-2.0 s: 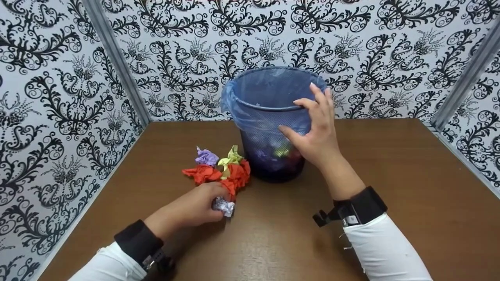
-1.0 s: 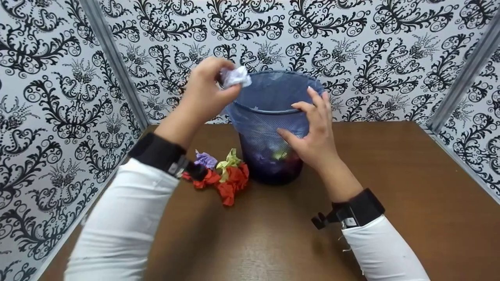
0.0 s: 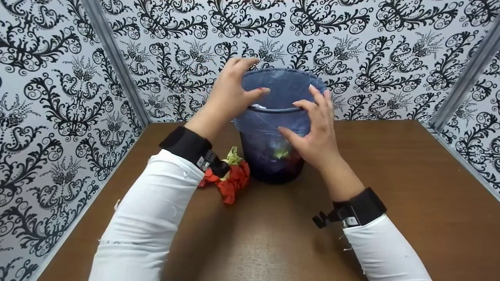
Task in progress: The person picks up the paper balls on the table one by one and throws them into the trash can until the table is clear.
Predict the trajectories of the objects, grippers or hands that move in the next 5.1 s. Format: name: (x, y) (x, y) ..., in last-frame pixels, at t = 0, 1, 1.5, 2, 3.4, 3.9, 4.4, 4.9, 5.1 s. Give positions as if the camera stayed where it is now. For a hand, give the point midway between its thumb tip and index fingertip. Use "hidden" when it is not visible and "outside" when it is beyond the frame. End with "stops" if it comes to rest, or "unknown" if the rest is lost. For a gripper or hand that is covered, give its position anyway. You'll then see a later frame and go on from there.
red crumpled paper ball: (209, 177) (209, 177) (207, 174) (211, 175) (224, 72) (261, 72) (262, 78) (276, 105) (276, 105)
left hand: (266, 77) (211, 147) (211, 178) (210, 180) (227, 77) (260, 78) (265, 78) (239, 74) (216, 88)

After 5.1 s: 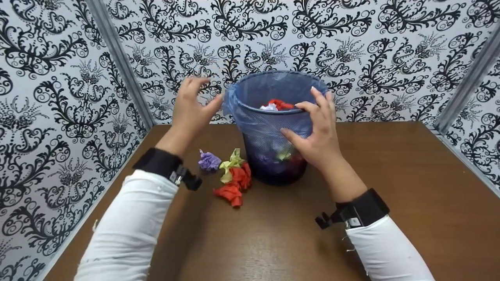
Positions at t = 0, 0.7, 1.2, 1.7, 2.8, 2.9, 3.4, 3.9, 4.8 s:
purple crumpled paper ball: (209, 161) (210, 160) (212, 162) (206, 152) (223, 69) (232, 72) (269, 83) (268, 109) (268, 109)
left hand: (219, 90) (214, 156) (214, 165) (208, 158) (227, 74) (237, 77) (272, 87) (272, 83) (229, 156)

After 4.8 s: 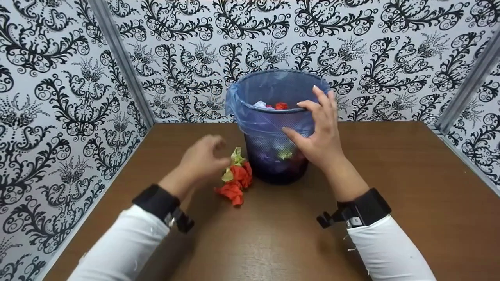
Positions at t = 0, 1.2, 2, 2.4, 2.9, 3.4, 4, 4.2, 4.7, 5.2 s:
red crumpled paper ball: (231, 193) (229, 188) (211, 96) (251, 76) (267, 85) (265, 134) stops
left hand: (231, 155) (232, 191) (219, 105) (256, 79) (272, 86) (264, 87) (230, 135) (240, 153) (249, 172) (248, 179)

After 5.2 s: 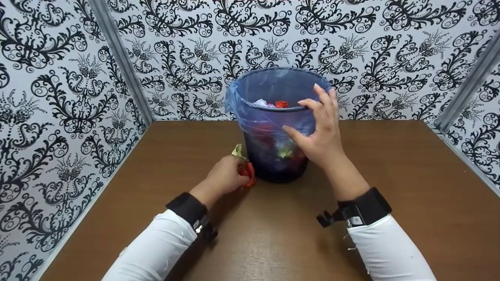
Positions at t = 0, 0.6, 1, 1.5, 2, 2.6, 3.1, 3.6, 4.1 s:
red crumpled paper ball: (247, 173) (245, 174) (235, 168) (211, 133) (215, 78) (254, 70) (260, 78) (258, 101) (258, 101)
left hand: (248, 177) (249, 178) (238, 173) (218, 141) (221, 88) (259, 78) (264, 85) (264, 84) (233, 94)

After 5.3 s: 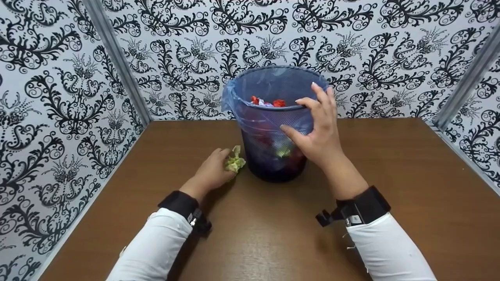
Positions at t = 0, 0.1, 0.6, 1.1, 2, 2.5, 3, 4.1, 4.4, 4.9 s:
yellow crumpled paper ball: (235, 162) (235, 162) (236, 163) (234, 164) (211, 109) (217, 71) (253, 66) (290, 121) stops
left hand: (235, 167) (235, 168) (233, 172) (232, 172) (212, 120) (219, 84) (252, 79) (261, 94) (253, 101) (252, 103)

